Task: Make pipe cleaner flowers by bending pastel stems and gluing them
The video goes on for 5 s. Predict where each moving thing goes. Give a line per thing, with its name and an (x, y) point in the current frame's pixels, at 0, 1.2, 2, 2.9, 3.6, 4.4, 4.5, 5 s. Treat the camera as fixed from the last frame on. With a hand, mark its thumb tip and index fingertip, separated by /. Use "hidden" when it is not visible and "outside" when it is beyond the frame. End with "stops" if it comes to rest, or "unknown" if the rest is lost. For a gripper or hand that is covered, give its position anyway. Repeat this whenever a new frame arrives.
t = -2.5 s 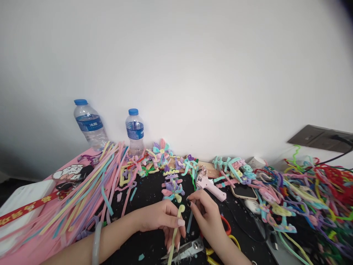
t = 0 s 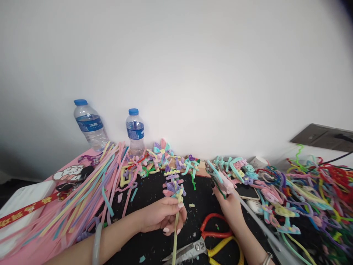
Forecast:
pink hot glue gun: (222, 180) (211, 197) stops
right hand: (214, 187)/(213, 179) (201, 204)/(196, 192) stops

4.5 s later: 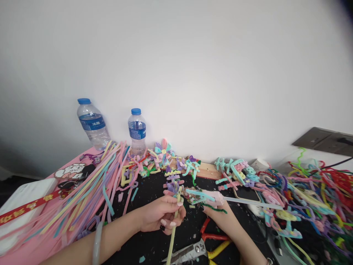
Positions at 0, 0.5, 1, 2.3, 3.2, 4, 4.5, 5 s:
yellow pipe cleaner: (174, 223) (174, 223) (173, 223) (171, 225) (171, 225) (172, 225) (173, 231) (176, 234)
pink hot glue gun: (211, 197) (211, 198) (211, 199) (211, 198) (210, 197) (211, 181) (210, 184) (213, 188)
left hand: (184, 202)/(183, 217) (183, 202)/(182, 217) (183, 203)/(182, 217) (182, 201)/(181, 214) (183, 202)/(181, 217) (183, 202)/(182, 218) (188, 218)/(183, 241) (187, 231)/(183, 256)
right hand: (201, 205)/(197, 193) (201, 206)/(197, 194) (201, 206)/(198, 194) (201, 206)/(199, 194) (201, 206)/(197, 195) (215, 191)/(214, 180) (208, 197)/(202, 197) (193, 212)/(193, 225)

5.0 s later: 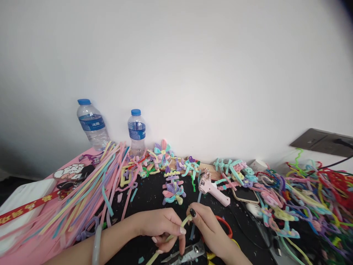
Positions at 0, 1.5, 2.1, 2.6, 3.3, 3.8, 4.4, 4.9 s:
yellow pipe cleaner: (175, 234) (176, 234) (175, 233) (190, 223) (213, 220) (215, 218) (218, 214) (227, 208)
left hand: (186, 231)/(182, 256) (186, 230)/(182, 253) (187, 217)/(186, 238) (181, 195)/(188, 199) (177, 190)/(177, 198) (182, 198)/(180, 206) (190, 217)/(185, 224) (188, 207)/(186, 216)
right hand: (192, 212)/(192, 225) (187, 216)/(190, 227) (194, 209)/(194, 220) (182, 232)/(192, 227) (197, 205)/(203, 221) (198, 204)/(204, 221) (202, 201)/(206, 218) (204, 198)/(207, 213)

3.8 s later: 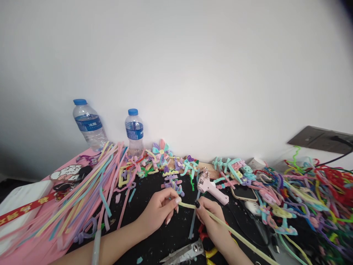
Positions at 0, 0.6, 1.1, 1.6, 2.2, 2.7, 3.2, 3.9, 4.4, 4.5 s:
yellow pipe cleaner: (214, 217) (217, 212) (226, 207) (200, 176) (183, 157) (184, 156) (184, 160) (167, 157) (173, 159) (176, 158)
red and yellow scissors: (202, 247) (202, 247) (202, 247) (203, 248) (201, 253) (210, 200) (195, 207) stops
left hand: (181, 198)/(179, 205) (189, 216)/(184, 223) (186, 206)/(184, 215) (176, 189)/(174, 201) (167, 178)/(168, 182) (166, 177)/(167, 182) (169, 181)/(170, 187) (176, 188)/(175, 197) (174, 188)/(171, 197) (174, 188)/(171, 198)
right hand: (196, 203)/(202, 220) (200, 200)/(205, 217) (202, 197)/(205, 212) (214, 221)/(213, 218) (229, 256)/(221, 249) (210, 209)/(215, 209) (196, 216)/(200, 216) stops

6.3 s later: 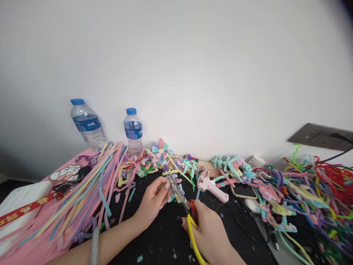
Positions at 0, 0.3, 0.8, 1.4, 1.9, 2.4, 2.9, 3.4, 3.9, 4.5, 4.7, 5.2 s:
red and yellow scissors: (188, 208) (188, 208) (187, 208) (191, 205) (188, 208) (188, 208) (190, 208) (191, 205) (190, 206) (190, 206) (190, 206) (184, 224)
small yellow pipe cleaner coil: (169, 183) (169, 185) (170, 185) (170, 183) (170, 184) (170, 184) (170, 184) (171, 183) (170, 184) (170, 184) (170, 184) (164, 174)
left hand: (170, 182)/(168, 192) (170, 184)/(169, 193) (171, 184)/(171, 193) (170, 183)/(172, 191) (170, 184)/(170, 193) (171, 184)/(171, 193) (170, 184)/(171, 193) (170, 184)/(171, 192) (171, 184)/(170, 195) (171, 184)/(170, 195) (171, 184)/(170, 194) (164, 175)/(164, 181)
right hand: (188, 219)/(193, 219) (188, 219)/(193, 220) (186, 216)/(193, 220) (192, 219)/(195, 215) (190, 220)/(196, 221) (190, 221)/(196, 221) (188, 216)/(197, 220) (191, 217)/(196, 214) (190, 218)/(197, 217) (190, 217)/(197, 217) (190, 217)/(197, 218) (187, 233)/(189, 223)

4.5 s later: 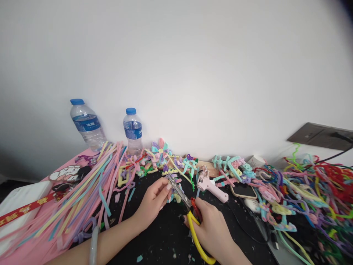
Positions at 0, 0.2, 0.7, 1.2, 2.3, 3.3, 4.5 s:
pink hot glue gun: (210, 186) (210, 186) (210, 186) (210, 186) (208, 181) (214, 187) (207, 195)
red and yellow scissors: (190, 206) (190, 206) (184, 224) (164, 250) stops
small yellow pipe cleaner coil: (170, 184) (170, 184) (164, 174) (167, 173) (166, 176) (170, 177) (172, 181)
left hand: (171, 184)/(170, 195) (171, 184)/(169, 194) (163, 175)/(164, 181) (165, 175)/(166, 178) (165, 178)/(166, 180) (170, 180)/(171, 182) (172, 183)/(173, 187)
right hand: (190, 216)/(197, 217) (190, 216)/(197, 218) (187, 232)/(189, 222) (183, 250)/(174, 238) (213, 190)/(213, 178) (206, 193)/(203, 187) (204, 203)/(197, 194)

